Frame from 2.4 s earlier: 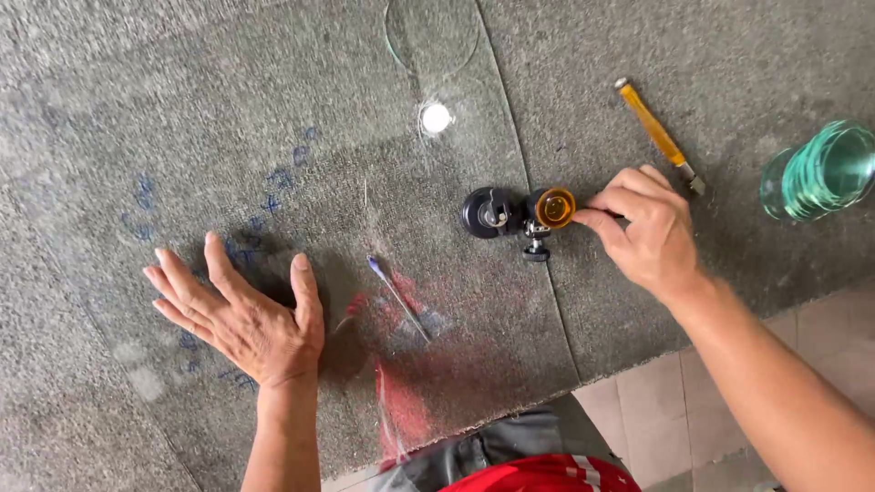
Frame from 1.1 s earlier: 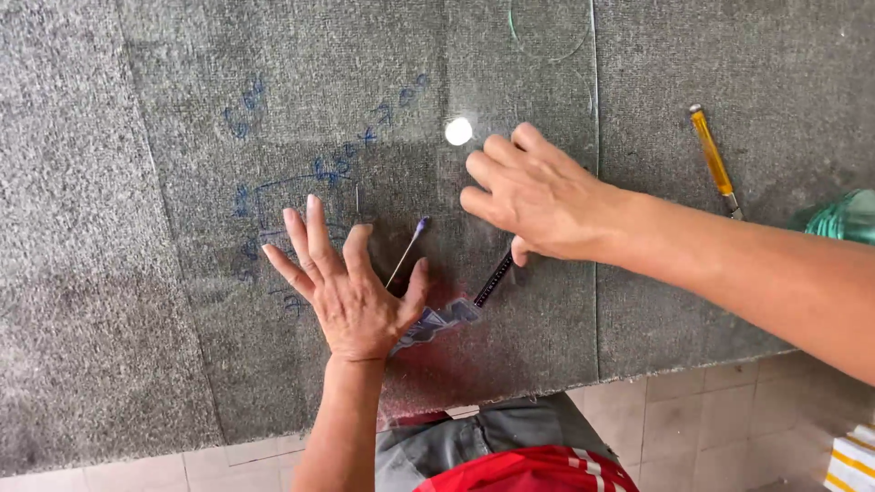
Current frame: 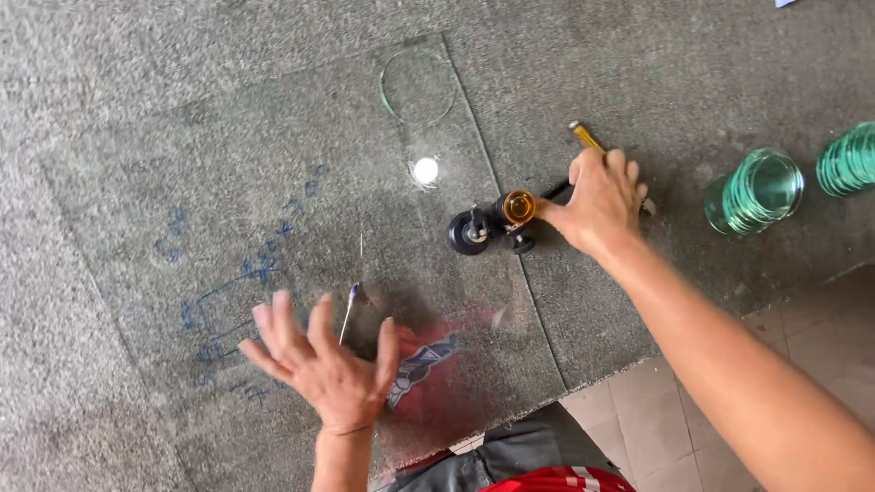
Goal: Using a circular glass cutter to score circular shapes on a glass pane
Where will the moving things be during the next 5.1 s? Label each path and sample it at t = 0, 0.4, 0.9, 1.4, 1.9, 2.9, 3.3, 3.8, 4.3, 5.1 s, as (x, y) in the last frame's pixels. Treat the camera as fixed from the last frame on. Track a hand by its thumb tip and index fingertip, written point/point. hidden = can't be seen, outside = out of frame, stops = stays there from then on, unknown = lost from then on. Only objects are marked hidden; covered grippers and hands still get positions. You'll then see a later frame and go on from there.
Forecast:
black circular glass cutter with orange knob: (506, 221) (510, 232) (502, 241) (493, 251) (527, 265) (546, 350) (535, 339) (529, 311) (529, 301) (535, 311)
yellow-handled pen glass cutter: (596, 148) (596, 148) (596, 148) (596, 148) (609, 158) (535, 231) (609, 194) stops
left hand: (392, 319)/(327, 296) (478, 265)/(444, 203) (482, 264)/(458, 202) (482, 259)/(467, 208) (506, 290)/(498, 257) (526, 374)/(524, 337) (500, 365)/(498, 313) (502, 325)/(488, 280) (514, 309)/(478, 281) (495, 318)/(482, 295)
right hand: (517, 202)/(572, 180) (526, 226)/(574, 216) (538, 237)/(569, 216) (474, 240)/(473, 218) (595, 167)/(620, 151) (552, 230)/(563, 229) (596, 280)/(594, 244) (570, 313)/(576, 295) (594, 270)/(590, 264) (607, 267)/(602, 266)

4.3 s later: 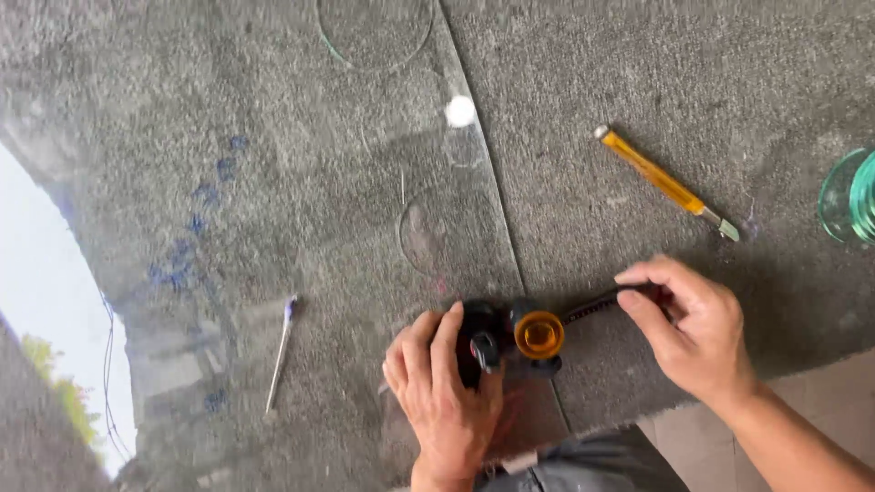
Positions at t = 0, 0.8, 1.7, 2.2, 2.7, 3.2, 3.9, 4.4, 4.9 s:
black circular glass cutter with orange knob: (526, 336) (558, 386) (572, 321) (583, 370) (562, 369) (533, 327) (503, 301) (508, 277) (483, 230)
thin swab with purple tip: (282, 354) (282, 354) (282, 354) (282, 354) (282, 354) (282, 354) (282, 354) (282, 354) (282, 310)
left hand: (501, 350)/(454, 309) (482, 350)/(467, 319) (451, 339)/(458, 302) (467, 325)/(457, 302) (467, 335)/(463, 304) (496, 361)/(467, 308) (497, 364)/(467, 311) (500, 368)/(466, 320) (267, 354)/(266, 344)
right hand: (627, 298)/(623, 288) (647, 296)/(641, 289) (483, 182)/(476, 164) (652, 297)/(652, 290) (639, 303)/(639, 302) (557, 368)/(569, 333) (471, 356)/(503, 359) (465, 320)/(501, 325) (626, 478)/(627, 483)

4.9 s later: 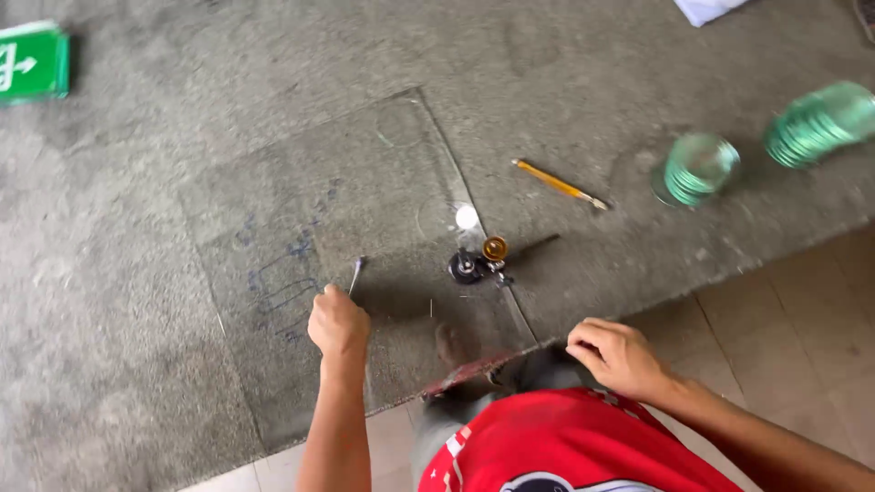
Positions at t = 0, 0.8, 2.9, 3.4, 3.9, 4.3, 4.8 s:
thin swab with purple tip: (354, 279) (638, 357) hidden hidden hidden (699, 235) (505, 234)
left hand: (344, 305)/(343, 302) (665, 376)/(660, 371) unknown
right hand: (570, 346)/(571, 349) (678, 401)/(682, 404) (846, 195)/(841, 203) outside outside (752, 249)/(749, 255) (537, 214)/(538, 220)

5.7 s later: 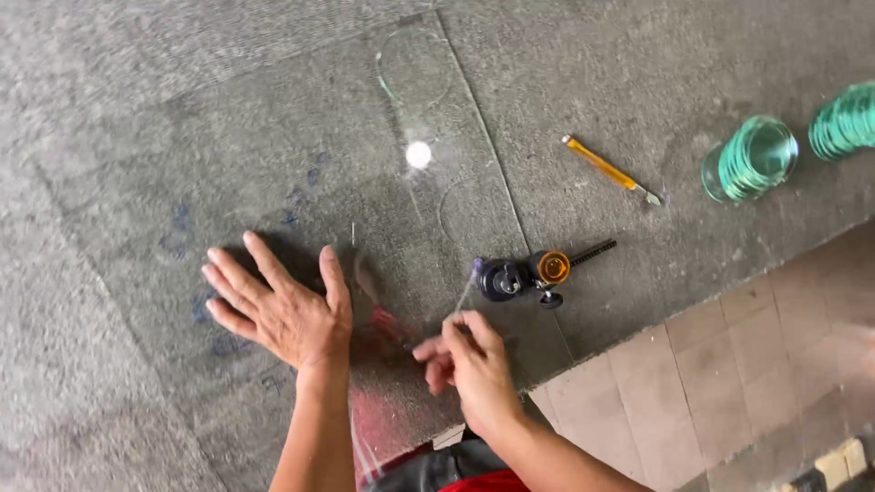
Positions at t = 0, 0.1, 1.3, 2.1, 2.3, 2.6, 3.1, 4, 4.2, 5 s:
black circular glass cutter with orange knob: (540, 273) (540, 273) (540, 273) (542, 279) (533, 270) (518, 256) (524, 258) (538, 320) (508, 321) (461, 342)
thin swab with purple tip: (466, 290) (470, 277) (432, 325) (419, 310) stops
left hand: (329, 250)/(245, 237) (329, 248)/(244, 235) (335, 251)/(247, 237) (352, 250)/(262, 234) (352, 248)/(260, 233) (347, 251)/(253, 237) (354, 250)/(253, 238) (414, 291)/(318, 227) (427, 305)/(341, 243) (328, 322)/(317, 327)
right hand: (445, 324)/(443, 337) (447, 305)/(442, 316) (450, 367)/(455, 372) (590, 240)/(606, 268) (565, 206)/(570, 221) (494, 188)/(520, 202) (495, 188)/(505, 166) (563, 347)/(572, 352) (491, 367)/(525, 383) (474, 333)/(447, 300)

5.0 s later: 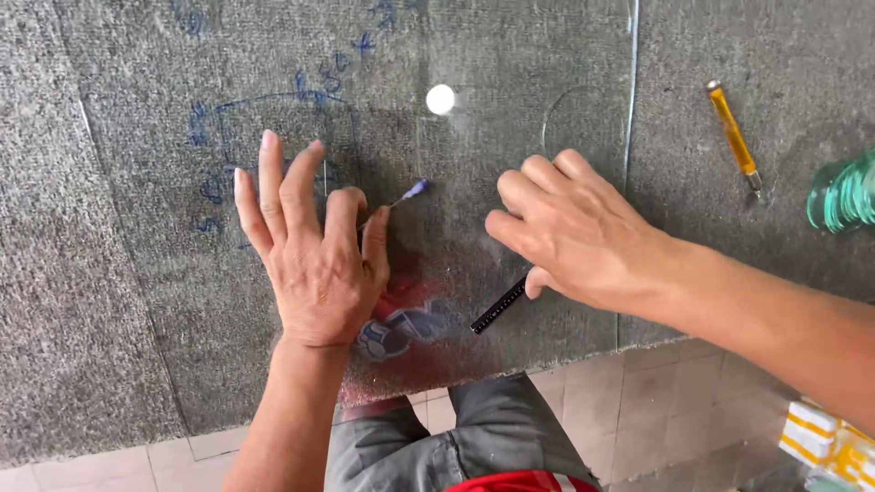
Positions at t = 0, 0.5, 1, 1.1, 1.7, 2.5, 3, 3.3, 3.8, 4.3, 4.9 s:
black circular glass cutter with orange knob: (517, 290) (601, 194) (626, 193) (632, 191) (619, 183) (459, 232) (457, 230) (453, 217) (619, 316) (606, 306) (607, 318)
yellow-handled pen glass cutter: (736, 139) (736, 139) (736, 139) (736, 139) (736, 139) (608, 249) (594, 246) (710, 192) (715, 184) stops
left hand: (383, 202)/(361, 206) (414, 215)/(352, 181) (519, 256)/(472, 186) (583, 263)/(548, 190) (597, 258)/(579, 225) (484, 262)/(468, 259) (494, 259)/(474, 254) (496, 274)/(470, 244) (615, 375)/(620, 334) (591, 360)/(601, 284) (594, 346)/(595, 292)
right hand: (536, 282)/(526, 230) (591, 161)/(665, 109) (659, 149)/(702, 101) (643, 190)/(661, 144) (608, 243)/(622, 227) (643, 267)/(650, 251) (646, 261)/(647, 253) (743, 216)/(762, 208) (686, 255)/(666, 282) (679, 285)/(672, 282) (685, 302)/(677, 300)

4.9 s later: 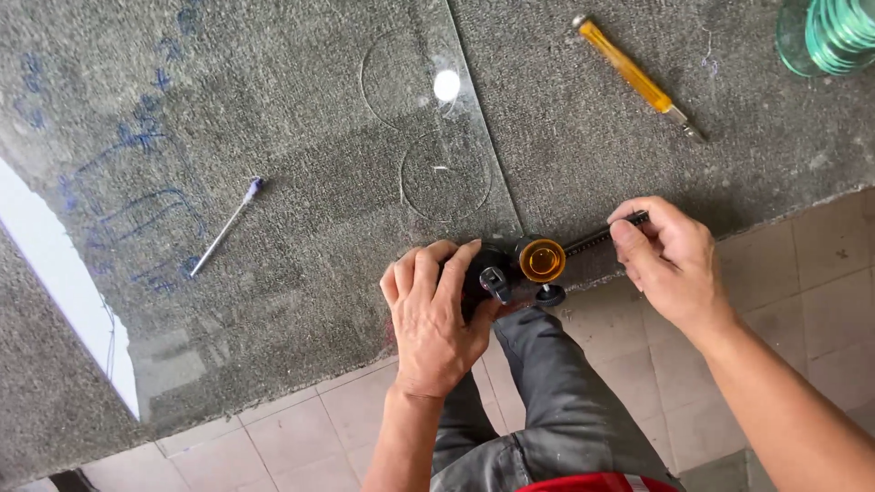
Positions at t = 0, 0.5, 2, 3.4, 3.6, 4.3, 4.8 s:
black circular glass cutter with orange knob: (533, 265) (515, 243) (535, 266) (491, 267) (490, 265) (530, 269) (543, 260)
thin swab with purple tip: (226, 227) (226, 227) (226, 227) (226, 227) (226, 227) (226, 227) (272, 208)
left hand: (500, 300)/(475, 242) (497, 287)/(464, 242) (484, 301)/(475, 237) (480, 296)/(476, 237) (483, 297)/(475, 237) (404, 290)/(379, 259) (265, 233)/(256, 243)
right hand: (614, 224)/(611, 225) (537, 138)/(538, 142) (609, 232)/(609, 238) (476, 290)/(500, 267) (470, 281)/(503, 264) (627, 186)/(631, 185) (681, 237)/(676, 240)

